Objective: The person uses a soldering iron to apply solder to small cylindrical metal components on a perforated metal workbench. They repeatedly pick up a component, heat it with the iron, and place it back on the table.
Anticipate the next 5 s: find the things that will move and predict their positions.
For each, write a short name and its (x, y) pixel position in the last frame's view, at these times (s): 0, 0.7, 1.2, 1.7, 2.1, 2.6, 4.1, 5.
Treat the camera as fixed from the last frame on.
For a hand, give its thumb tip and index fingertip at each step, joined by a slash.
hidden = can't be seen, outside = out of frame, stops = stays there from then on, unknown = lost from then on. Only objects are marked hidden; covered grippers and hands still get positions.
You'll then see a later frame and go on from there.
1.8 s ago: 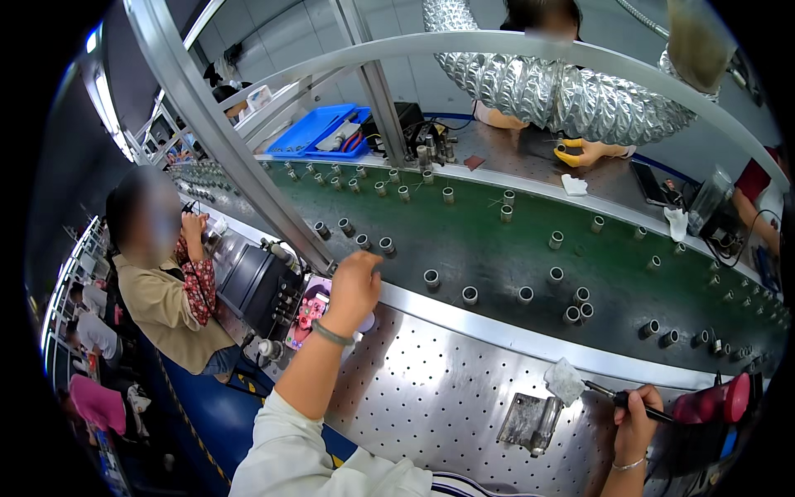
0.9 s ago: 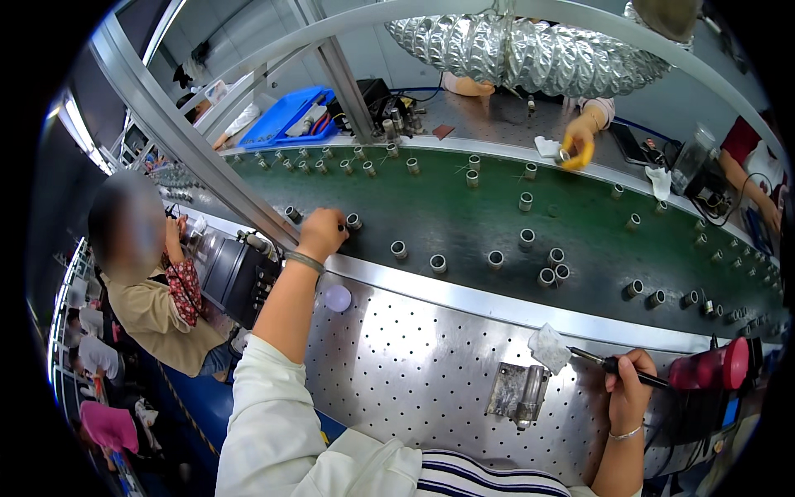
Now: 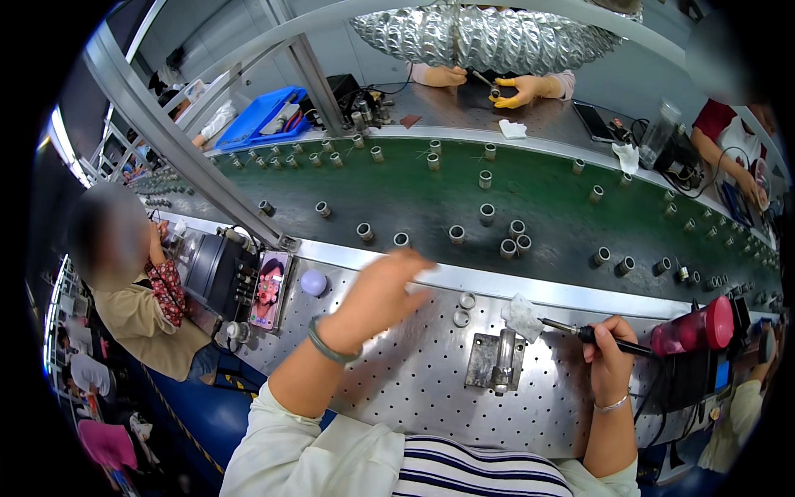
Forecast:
black-handled soldering iron: (590, 334) (588, 333) (586, 336) (589, 346) (590, 363) (584, 379) stops
small metal cylinder: (401, 241) hidden hidden (501, 321) (507, 351) (507, 356) (514, 351) (516, 351)
small metal cylinder: (456, 234) (450, 241) (447, 296) (457, 292) (467, 288) stops
left hand: (426, 294)/(435, 266) (458, 250)/(459, 223) (442, 309)/(454, 284) (503, 333)/(505, 318) (504, 348)/(530, 310) (499, 351)/(525, 302) (499, 368)/(502, 355) (511, 355)/(537, 318)
right hand: (600, 326)/(597, 331) (596, 324)/(594, 332) (596, 326)/(592, 331) (599, 340)/(596, 339) (602, 359)/(599, 357) (592, 379)/(593, 370) (580, 386)/(585, 365) (579, 390)/(589, 368)

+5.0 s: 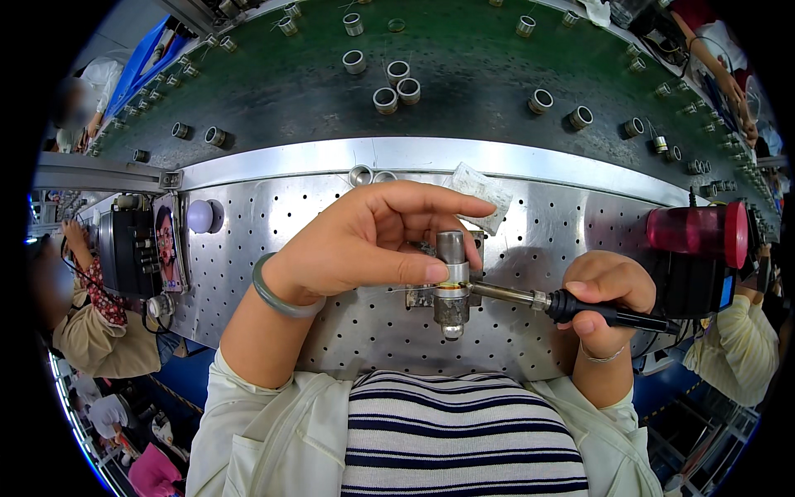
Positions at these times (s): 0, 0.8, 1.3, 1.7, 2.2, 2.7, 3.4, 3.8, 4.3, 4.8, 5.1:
black-handled soldering iron: (565, 306) (588, 297) (573, 307) (579, 297) (579, 296) (577, 298) (582, 297) (621, 265) (599, 242) (604, 248) (605, 255)
small metal cylinder: (453, 278) (458, 276) (463, 273) (464, 274) (467, 272) (471, 271) (477, 269) (460, 188) (203, 90) stops
left hand: (447, 278)/(485, 209) (449, 286)/(485, 197) (455, 284)/(483, 201) (459, 285)/(488, 195) (465, 285)/(490, 193) (467, 284)/(492, 190) (475, 280)/(497, 186) (458, 198)/(467, 119) (213, 93)/(201, 86) (365, 189)/(374, 173) (363, 191)/(355, 182)
right hand: (562, 323)/(575, 290) (596, 310)/(602, 283) (577, 323)/(585, 290) (584, 311)/(592, 279) (582, 314)/(592, 279) (577, 314)/(588, 281) (585, 311)/(594, 280) (644, 270)/(632, 250) (617, 241)/(608, 231) (622, 246)/(613, 236) (623, 257)/(614, 245)

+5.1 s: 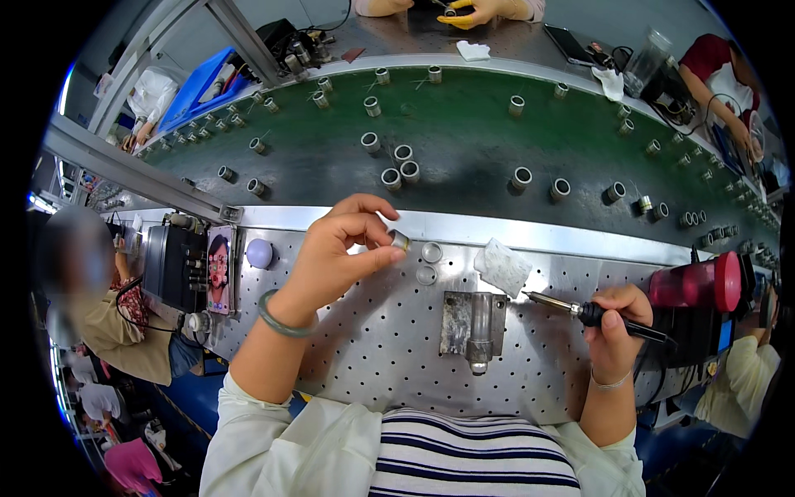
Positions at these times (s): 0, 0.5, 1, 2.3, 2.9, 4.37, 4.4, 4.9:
black-handled soldering iron: (593, 314) (595, 318) (580, 342) (573, 345) (576, 350) (593, 339) (594, 338) (586, 340)
small metal cylinder: (399, 241) (489, 299) (494, 326) (500, 319) (502, 321) (511, 317) stops
left hand: (399, 258)/(393, 250) (497, 289)/(497, 284) (480, 332)/(496, 293) (484, 316)/(505, 272) (495, 319)/(512, 271) (494, 321)/(515, 266) (494, 317)/(515, 267) (497, 331)/(515, 273)
right hand: (606, 315)/(601, 305) (609, 317)/(606, 307) (591, 344)/(592, 330) (577, 355)/(583, 333) (575, 360)/(584, 336) (600, 348)/(602, 329) (603, 346)/(604, 327) (592, 349)/(597, 327)

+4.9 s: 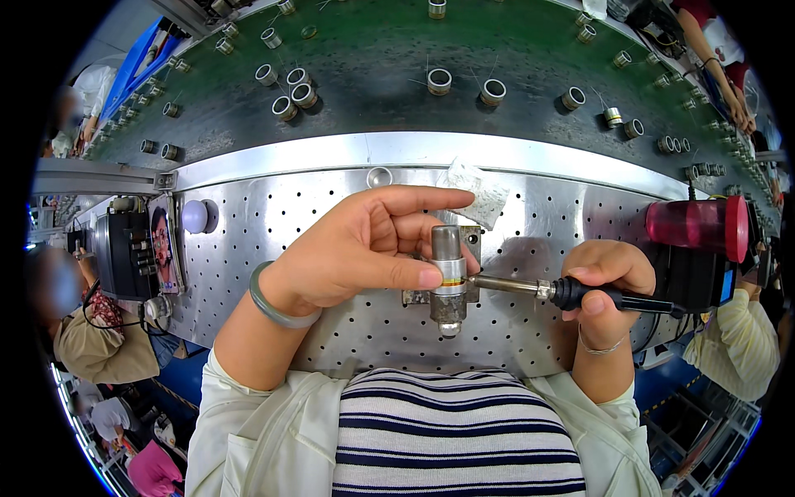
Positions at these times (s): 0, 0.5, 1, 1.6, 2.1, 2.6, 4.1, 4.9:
black-handled soldering iron: (568, 293) (563, 295) (567, 305) (573, 298) (614, 260) (589, 237) (590, 247) (590, 247)
small metal cylinder: (450, 276) (449, 275) (456, 274) (466, 274) (384, 117) (189, 98) (174, 99) (174, 99)
small metal cylinder: (283, 108) (283, 108) (283, 108) (283, 108) (283, 108) (283, 108) (259, 116) hidden
small metal cylinder: (303, 94) (303, 94) (303, 94) (303, 94) (303, 94) (303, 94) (263, 98) (287, 105)
left hand: (440, 285)/(467, 201) (440, 282)/(467, 198) (450, 285)/(472, 199) (460, 284)/(479, 196) (386, 134)/(392, 69) (196, 97)/(179, 88) (276, 116)/(264, 85) (292, 120)/(287, 93)
right hand: (576, 306)/(583, 276) (567, 310)/(575, 277) (565, 320)/(578, 290) (576, 314)/(585, 282) (637, 263)/(627, 249) (609, 234)/(601, 228) (610, 246)/(600, 236) (608, 245)/(600, 237)

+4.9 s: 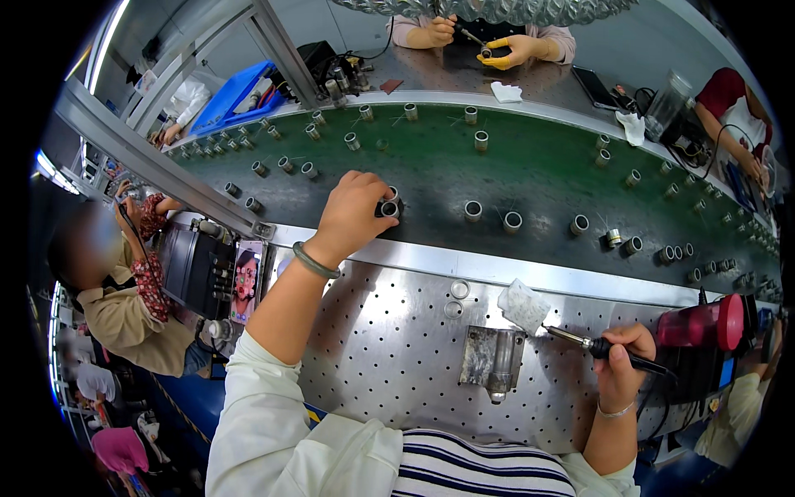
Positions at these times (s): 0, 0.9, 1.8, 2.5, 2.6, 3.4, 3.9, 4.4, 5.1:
black-handled soldering iron: (601, 348) (600, 357) (605, 366) (583, 376) (586, 376) (584, 383) stops
small metal cylinder: hidden (417, 304) (510, 335) (507, 359) (509, 359) (515, 358) stops
small metal cylinder: (389, 209) (464, 280) stops
left hand: (388, 220)/(387, 197) (421, 316)/(415, 264) (507, 351)/(534, 302) (506, 358)/(529, 327) (505, 359)/(528, 334) (502, 372)/(502, 360) (502, 374)/(503, 359) (503, 364)/(527, 334) (515, 365)/(536, 314)
right hand: (614, 346)/(611, 340) (614, 358)/(611, 346) (620, 369)/(616, 355) (589, 382)/(593, 365) (593, 385)/(598, 366) (585, 395)/(593, 372) stops

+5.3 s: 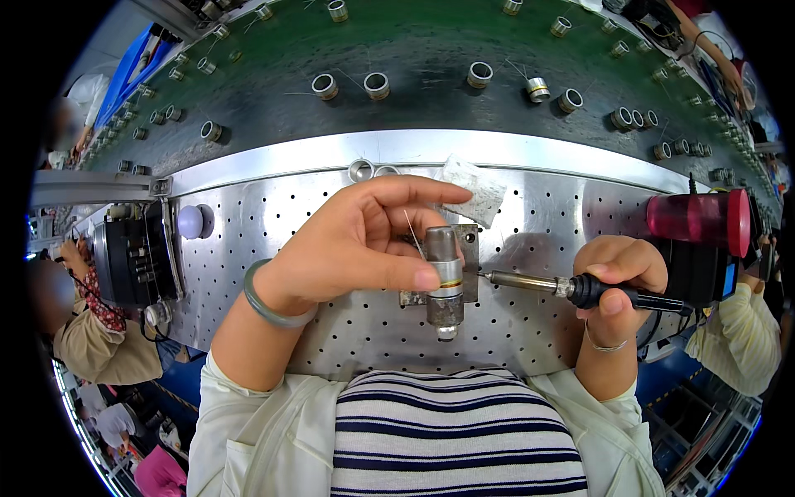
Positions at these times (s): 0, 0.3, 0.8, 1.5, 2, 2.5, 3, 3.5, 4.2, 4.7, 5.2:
black-handled soldering iron: (585, 291) (570, 295) (573, 293) (563, 298) (568, 296) (605, 274) (587, 252) (590, 255) (593, 259) (595, 276) (577, 293)
small metal cylinder: (446, 277) (447, 277) (447, 276) (449, 276) (452, 275) (450, 239) (177, 102) stops
small metal cylinder: (324, 86) (324, 86) (324, 86) (324, 86) (324, 86) (324, 86) (324, 86) (274, 83) (435, 215) (465, 278) (466, 279)
left hand: (433, 283)/(462, 196) (436, 285)/(464, 197) (437, 286)/(459, 191) (437, 285)/(457, 186) (446, 283)/(460, 183) (445, 251)/(474, 168) (192, 97)/(178, 95) (304, 102)/(296, 58) (433, 227)/(441, 194) (444, 269)/(481, 206) (449, 279)/(461, 231)
right hand: (599, 301)/(602, 272) (584, 309)/(588, 278) (585, 309)/(589, 275) (563, 318)/(576, 282) (571, 315)/(581, 276) (630, 281)/(621, 258) (607, 255)/(600, 240) (611, 253)/(604, 241) (611, 259)/(605, 246) (611, 281)/(607, 259) (589, 300)/(591, 277)

